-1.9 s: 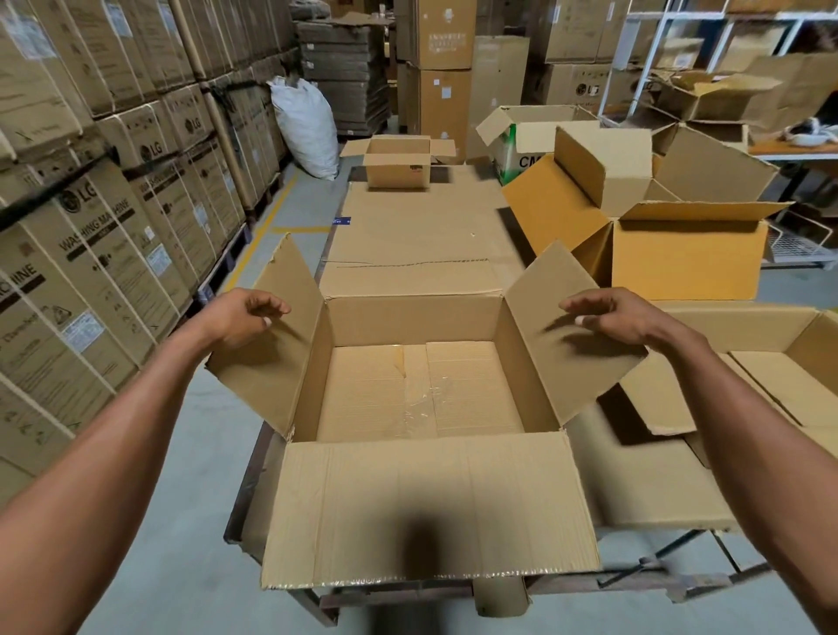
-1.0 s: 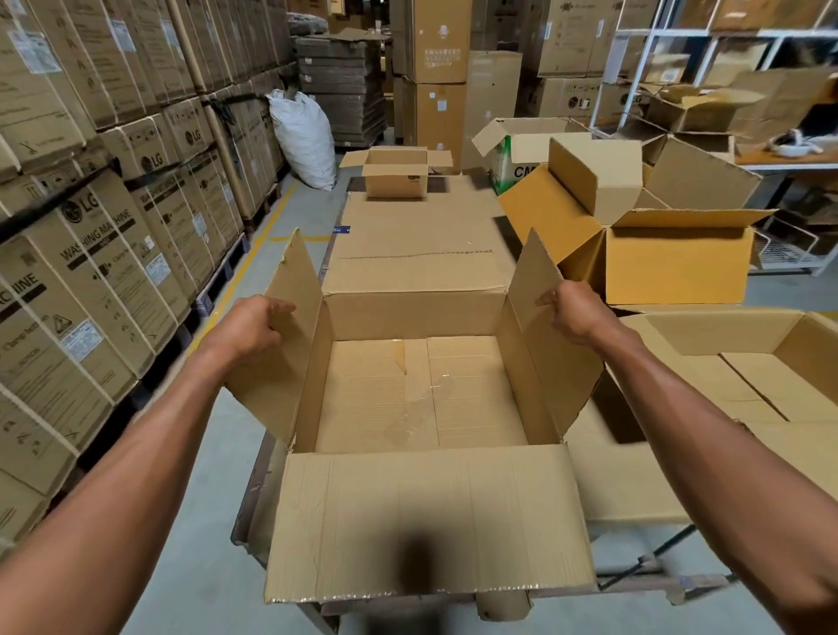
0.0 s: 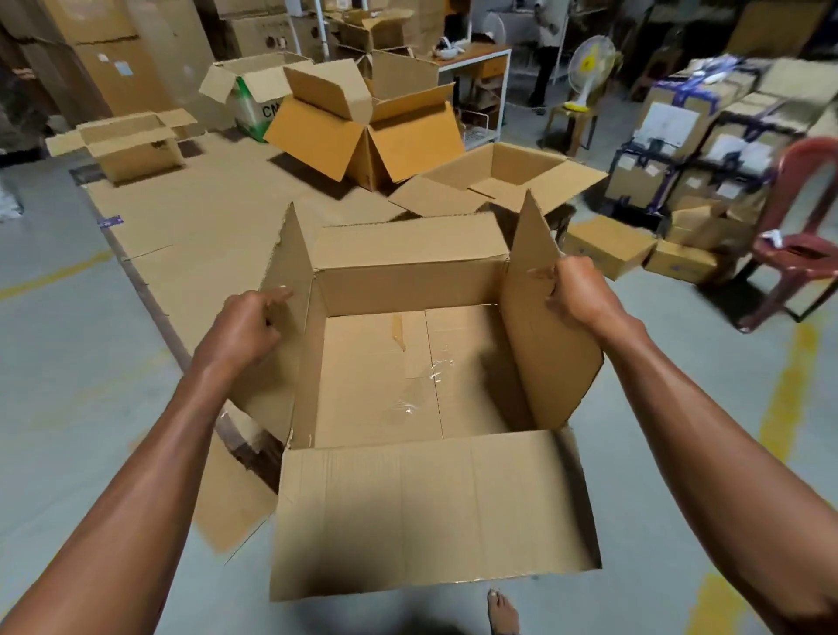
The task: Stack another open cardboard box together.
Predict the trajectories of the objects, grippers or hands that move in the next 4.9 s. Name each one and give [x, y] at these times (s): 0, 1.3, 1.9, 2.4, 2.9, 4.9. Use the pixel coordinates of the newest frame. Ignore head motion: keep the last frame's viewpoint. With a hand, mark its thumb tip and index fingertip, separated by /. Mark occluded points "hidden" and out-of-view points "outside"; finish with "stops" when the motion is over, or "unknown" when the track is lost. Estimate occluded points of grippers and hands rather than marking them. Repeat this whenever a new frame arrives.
shallow brown cardboard box with clear tape inside: [419, 373] [754, 305] [760, 199] [716, 146] [636, 107] outside
left hand: [260, 329]/[288, 288] [659, 256]/[672, 235] [678, 165]/[689, 152] [648, 127]/[651, 116] [585, 95]/[584, 85] unknown
right hand: [555, 299]/[542, 270] outside outside [793, 120]/[775, 109] [685, 83]/[671, 73] outside

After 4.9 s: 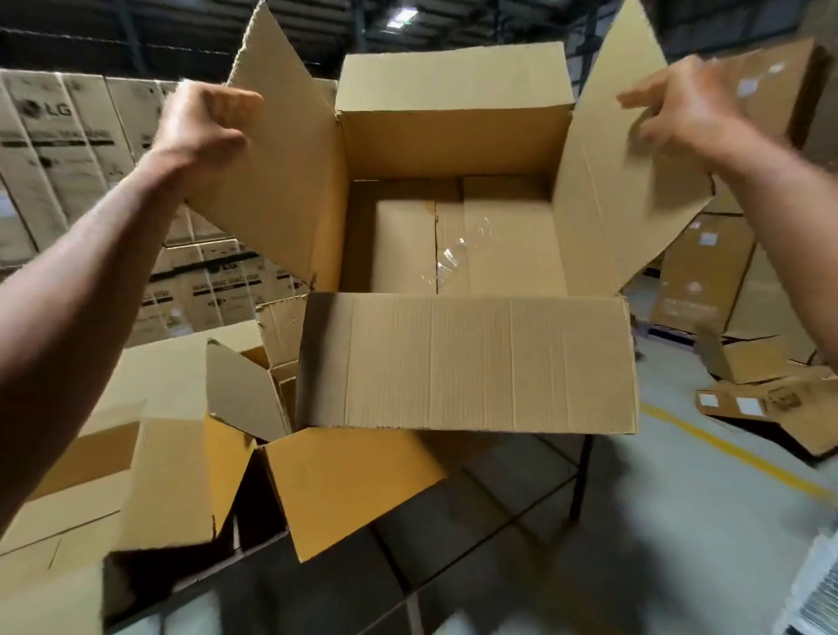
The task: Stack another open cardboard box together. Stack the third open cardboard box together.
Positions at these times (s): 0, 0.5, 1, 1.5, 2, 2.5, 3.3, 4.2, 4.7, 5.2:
shallow brown cardboard box with clear tape inside: [456, 242] [394, 277] [355, 300] [364, 341] [353, 336] [356, 351] [361, 370] [366, 363] [344, 355] [344, 355]

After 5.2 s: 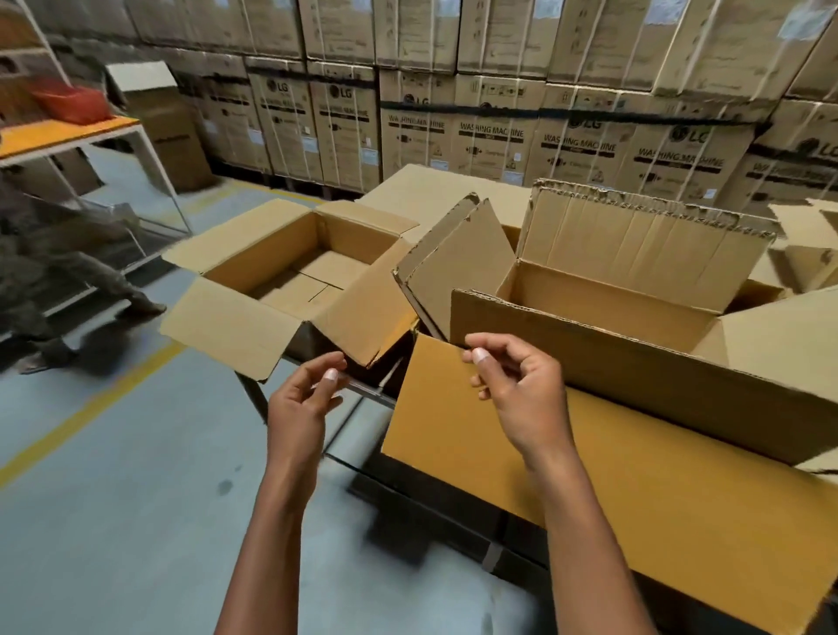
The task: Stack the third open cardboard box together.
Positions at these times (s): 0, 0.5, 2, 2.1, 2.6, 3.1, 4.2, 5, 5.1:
shallow plain brown cardboard box: [301, 275] [301, 275] [301, 275] [301, 275] [301, 275] [335, 301] [347, 318] [341, 309] [342, 309]
left hand: [329, 373]/[340, 356] [191, 375]/[203, 362] [173, 192]/[178, 188] [181, 183]/[187, 180] [254, 171]/[258, 170] [337, 178]/[345, 187] [334, 182]/[343, 187] [340, 185]/[350, 190] [339, 186]/[351, 190]
right hand: [482, 352]/[471, 339] [270, 361]/[262, 349] [205, 238]/[202, 228] [214, 229]/[213, 220] [234, 204]/[240, 198] [237, 184]/[242, 179] [197, 303]/[213, 307] [220, 241]/[243, 241] [225, 241]/[247, 245]

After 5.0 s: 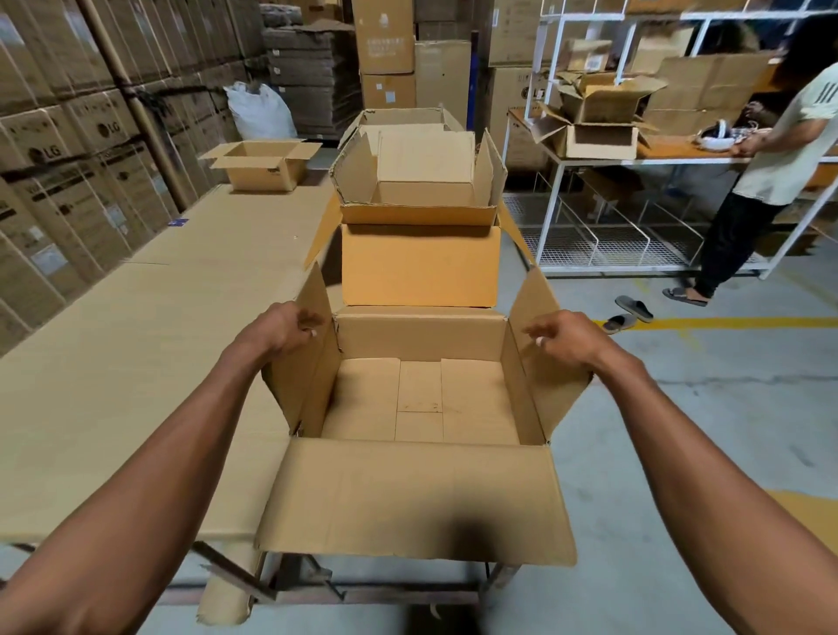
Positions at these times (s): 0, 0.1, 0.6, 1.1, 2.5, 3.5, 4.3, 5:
shallow plain brown cardboard box: [422, 393] [420, 395] [447, 429] [559, 479] [693, 315] [626, 138] [538, 67] [480, 94]
left hand: [309, 335]/[321, 320] [307, 340]/[317, 322] [293, 366]/[320, 336] [435, 386]/[466, 349] [642, 251]/[653, 232] [601, 88]/[603, 64] [548, 8]/outside [487, 52]/[466, 31]
right hand: [543, 344]/[523, 328] [537, 346]/[517, 335] [612, 402]/[581, 369] [825, 511]/[774, 456] outside/[823, 273] [712, 90]/[699, 73] [558, 18]/outside [475, 49]/[463, 32]

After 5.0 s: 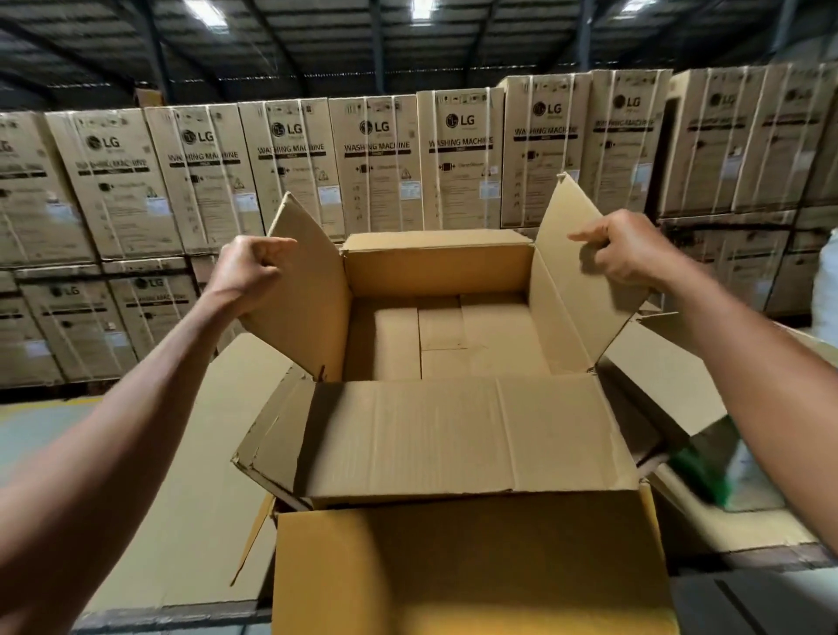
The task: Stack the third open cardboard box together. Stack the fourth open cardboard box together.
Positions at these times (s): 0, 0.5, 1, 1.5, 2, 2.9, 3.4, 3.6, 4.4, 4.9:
shallow plain brown cardboard box: [452, 338] [456, 401] [449, 426] [448, 434] [449, 434] [474, 404] stops
left hand: [267, 272]/[291, 240] [301, 348]/[322, 330] [316, 410]/[335, 392] [319, 429]/[331, 409] [312, 446]/[323, 416] [466, 393]/[493, 365] [795, 586]/[824, 571] outside outside outside
right hand: [596, 266]/[575, 232] [562, 328]/[542, 308] [558, 395]/[538, 380] [565, 408]/[544, 394] [580, 419]/[559, 406] [669, 448]/[653, 427] outside outside outside outside

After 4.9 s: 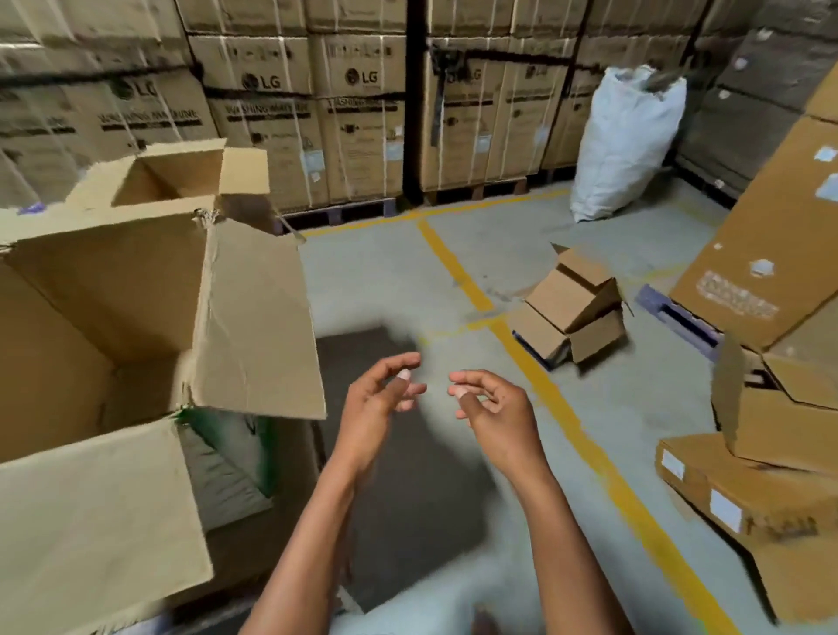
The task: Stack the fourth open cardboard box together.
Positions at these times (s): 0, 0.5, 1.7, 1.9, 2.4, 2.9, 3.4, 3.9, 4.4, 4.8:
deep cardboard box with green and white print: [111, 367] [111, 367] [111, 367] [124, 342] [142, 326] [136, 327] [157, 321] [155, 502] outside outside
left hand: [411, 374]/[420, 359] [339, 270]/[337, 259] [72, 542]/[37, 551] [28, 567]/outside outside outside outside unknown
right hand: [457, 391]/[448, 379] [355, 258]/[346, 252] [150, 205]/[130, 217] [165, 204]/[138, 219] [146, 153]/[102, 155] [91, 158]/[52, 160] [104, 123]/[54, 124] [54, 235]/outside outside unknown

